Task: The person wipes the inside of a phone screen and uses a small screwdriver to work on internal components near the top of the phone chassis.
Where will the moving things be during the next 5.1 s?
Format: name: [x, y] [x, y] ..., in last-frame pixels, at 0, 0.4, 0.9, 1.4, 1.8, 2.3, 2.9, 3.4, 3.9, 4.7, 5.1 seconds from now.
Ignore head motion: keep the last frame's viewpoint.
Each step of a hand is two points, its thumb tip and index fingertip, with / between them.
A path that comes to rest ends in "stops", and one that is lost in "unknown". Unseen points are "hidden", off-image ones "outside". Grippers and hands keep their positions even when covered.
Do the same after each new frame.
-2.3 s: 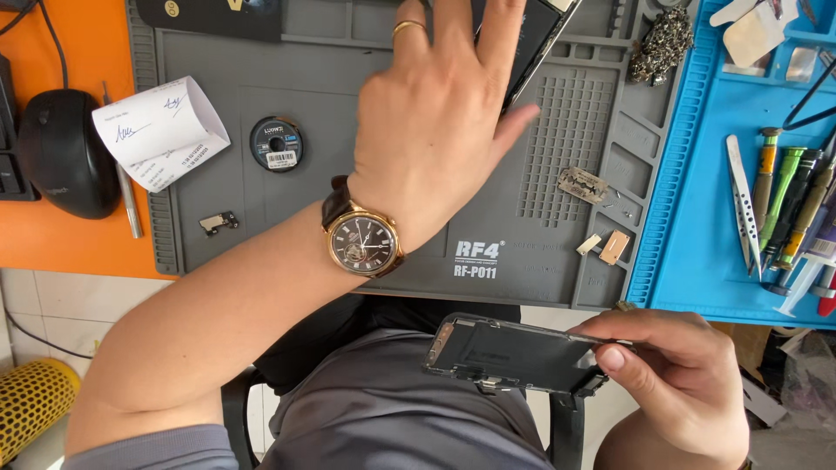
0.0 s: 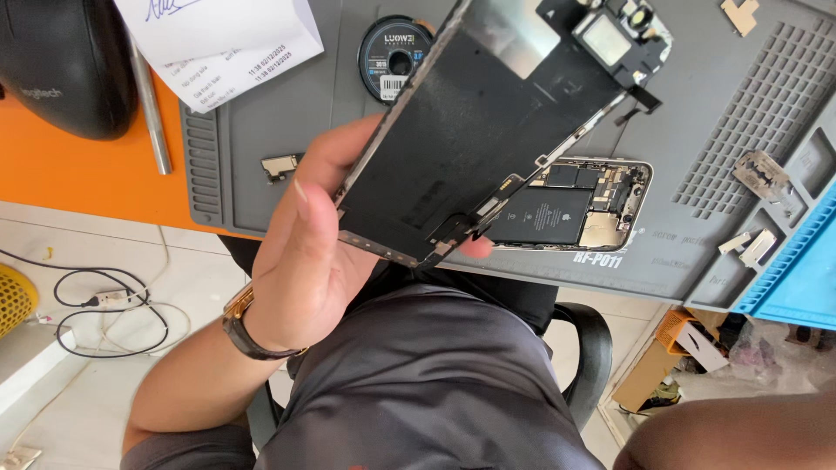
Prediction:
black phone screen assembly: [490, 124] [500, 130] [504, 140] [507, 144] [511, 140] [494, 137] [507, 142] [483, 162] [624, 161] [605, 177] [607, 170]
white cleaning wipe: hidden [546, 202] [538, 223] [776, 313] [546, 273] [536, 245] hidden hidden hidden hidden hidden
left hand: [307, 190]/[404, 123] [319, 188]/[424, 131] [317, 193]/[436, 136] [319, 200]/[423, 145] [337, 193]/[440, 156] [328, 195]/[408, 147] [321, 198]/[412, 150] [310, 204]/[399, 163] [482, 169]/[575, 160] [551, 173]/[586, 167] [546, 170]/[583, 165]
right hand: [684, 371]/[705, 386] [544, 206]/[565, 222] [547, 220]/[579, 241] [771, 330]/[745, 297] [570, 286]/[573, 292] [559, 246]/[544, 241] [492, 236]/[499, 249] [707, 342]/[741, 291] [738, 254]/[743, 231] [613, 206]/[617, 236] [635, 206]/[619, 239]

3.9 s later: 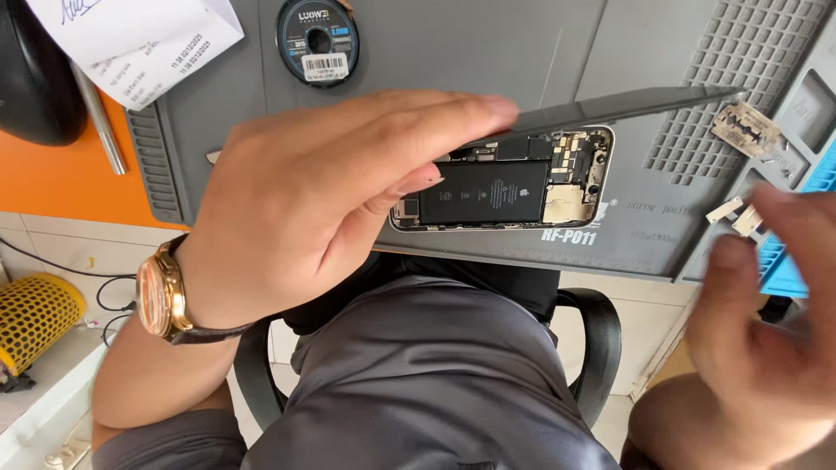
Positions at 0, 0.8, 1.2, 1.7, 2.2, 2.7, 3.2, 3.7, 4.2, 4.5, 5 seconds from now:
black phone screen assembly: [542, 120] [538, 142] [536, 133] [536, 129] [542, 121] [538, 124] [542, 123] [534, 117] [528, 121] [522, 125] [518, 123]
left hand: [393, 141]/[489, 123] [484, 142]/[517, 132] [472, 139]/[513, 131] [472, 136]/[510, 129] [472, 123]/[519, 123] [471, 131]/[515, 118] [477, 135]/[518, 111] [478, 131]/[515, 91] [486, 142]/[517, 91] [472, 134]/[519, 92] [457, 127]/[515, 75]
right hand: [723, 221]/[729, 196] [586, 178]/[595, 211] [610, 176]/[597, 214] [584, 173]/[591, 205] [576, 172]/[590, 192] [580, 176]/[582, 171] [588, 172]/[585, 168] [583, 176]/[579, 152] [576, 177]/[576, 153] [568, 185]/[572, 145] [525, 244]/[559, 186]

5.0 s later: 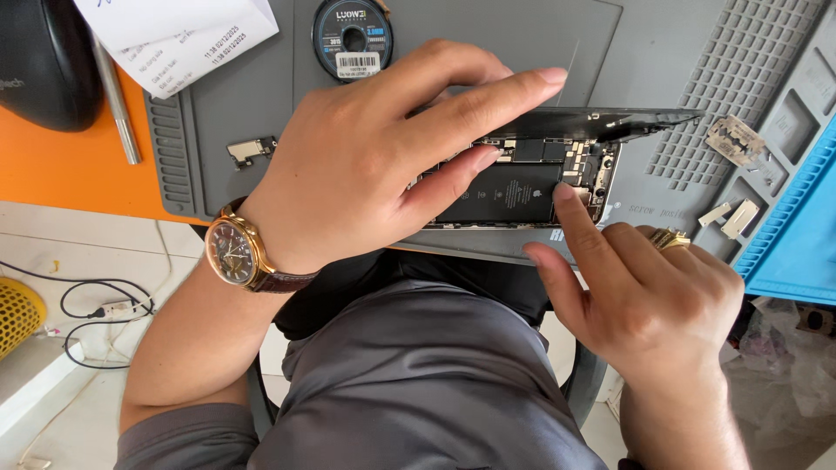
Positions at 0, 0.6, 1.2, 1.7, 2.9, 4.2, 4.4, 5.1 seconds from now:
black phone screen assembly: [542, 124] [548, 109] [561, 98] [558, 101] [559, 106] [572, 111] [547, 109] [530, 151]
wide metal connector cover plate: [739, 219] [739, 219] [739, 219] [739, 219] [739, 219] [696, 251] [597, 197] hidden
left hand: [482, 127]/[545, 79] [448, 102]/[541, 81] [481, 95]/[538, 82] [496, 103]/[532, 84] [475, 98]/[535, 87] [542, 93]/[559, 80] [564, 120]/[590, 99] [603, 151]/[612, 90]
right hand: [535, 241]/[565, 188] [558, 205]/[580, 158] [562, 193]/[577, 175] [564, 197]/[578, 175] [551, 221]/[566, 180] [685, 246]/[690, 248] [615, 195]/[631, 205] [604, 159]/[616, 170]

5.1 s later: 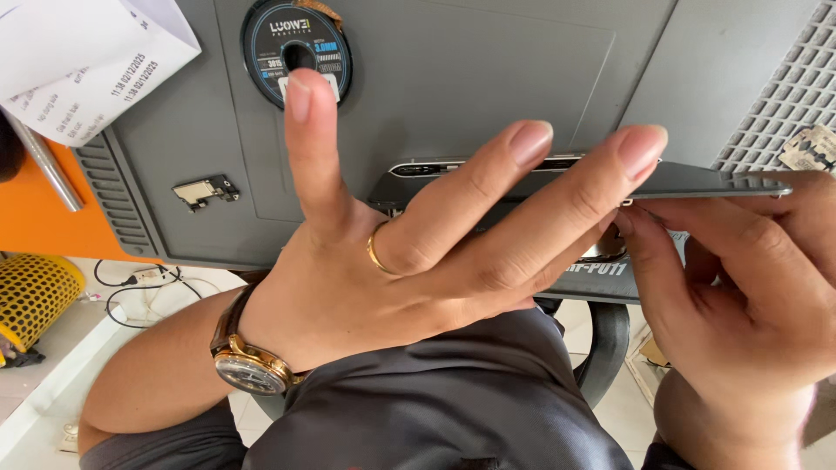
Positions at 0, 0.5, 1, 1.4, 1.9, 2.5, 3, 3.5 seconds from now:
black phone screen assembly: [536, 187] [551, 187] [607, 171] [578, 158] [598, 166] [608, 168] [526, 180] [532, 177]
wide metal connector cover plate: hidden hidden [610, 194] [608, 198] [605, 203] [602, 210] hidden hidden
left hand: [634, 185]/[653, 120] [556, 243]/[693, 154] [564, 196]/[567, 168] [533, 232]/[602, 197] [607, 206]/[609, 134] [575, 166]/[621, 91] [591, 162]/[630, 97] [513, 295]/[661, 150]
right hand: [636, 178]/[650, 199] [648, 177]/[637, 197] [618, 186]/[640, 194] [632, 194]/[650, 227] [641, 180]/[642, 207] [628, 194]/[646, 210] [622, 172]/[621, 198] [616, 207]/[612, 184]

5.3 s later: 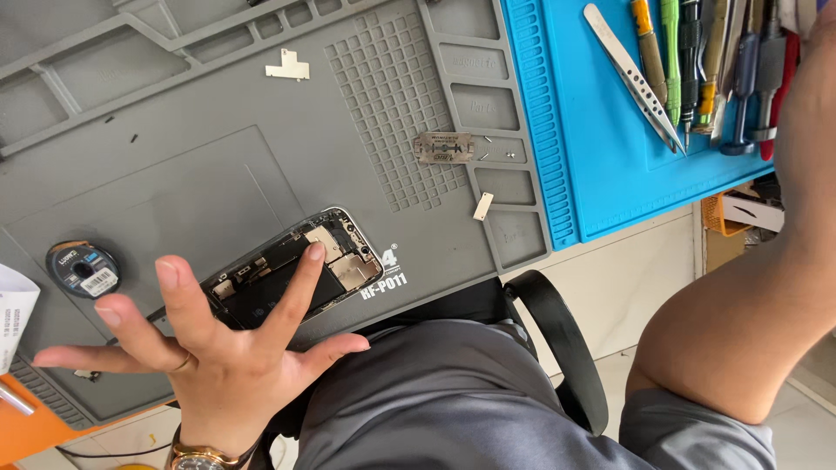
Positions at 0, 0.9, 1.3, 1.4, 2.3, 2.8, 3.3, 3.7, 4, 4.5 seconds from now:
black phone screen assembly: [242, 268] [242, 260] [250, 267] [256, 266] [270, 262] [282, 259] stops
small dark blue screwdriver: [743, 85] [684, 144] [648, 180] [614, 173] [548, 187] [482, 259] [464, 279] [462, 285] [469, 288] [470, 280]
left hand: [384, 342]/[317, 246] [360, 342]/[313, 245] [370, 348]/[319, 248] [375, 346]/[321, 250] stops
right hand: [815, 33]/[821, 49] [757, 229]/[734, 263] [596, 152]/[593, 145] [537, 163]/[549, 158] [541, 173]/[526, 175] [453, 213]/[450, 222] [467, 233]/[428, 212] [470, 242]/[430, 215] [469, 257]/[441, 217] [488, 235]/[438, 207]

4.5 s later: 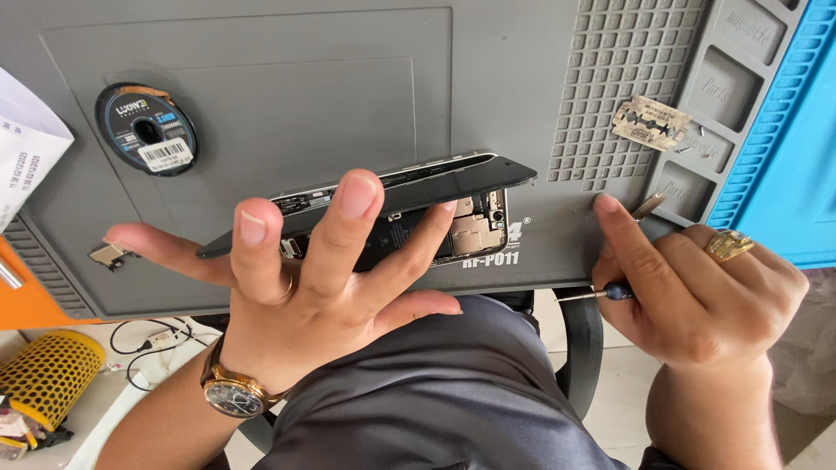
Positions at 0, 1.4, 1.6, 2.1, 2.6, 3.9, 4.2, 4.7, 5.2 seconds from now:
black phone screen assembly: [392, 198] [398, 198] [401, 198] [394, 196] [397, 194] [406, 193] [408, 194] [424, 191] [390, 199]
small dark blue screwdriver: [617, 291] [665, 283] [639, 298] [731, 292] [768, 264] [688, 257] [689, 256] [695, 290] [572, 278]
left hand: [475, 326]/[447, 209] [473, 324]/[451, 211] [473, 321]/[448, 213] [475, 323]/[449, 207] [476, 320]/[450, 206] [490, 312]/[453, 205] [490, 314]/[457, 204] [487, 316]/[458, 205] [517, 300]/[464, 179]
right hand: [664, 250]/[602, 196] [630, 219]/[628, 215] [611, 231]/[611, 224] [710, 302]/[747, 286] [780, 294]/[794, 273] [680, 263]/[686, 231] [677, 261]/[688, 231] [692, 296]/[699, 264] [542, 264]/[557, 230]

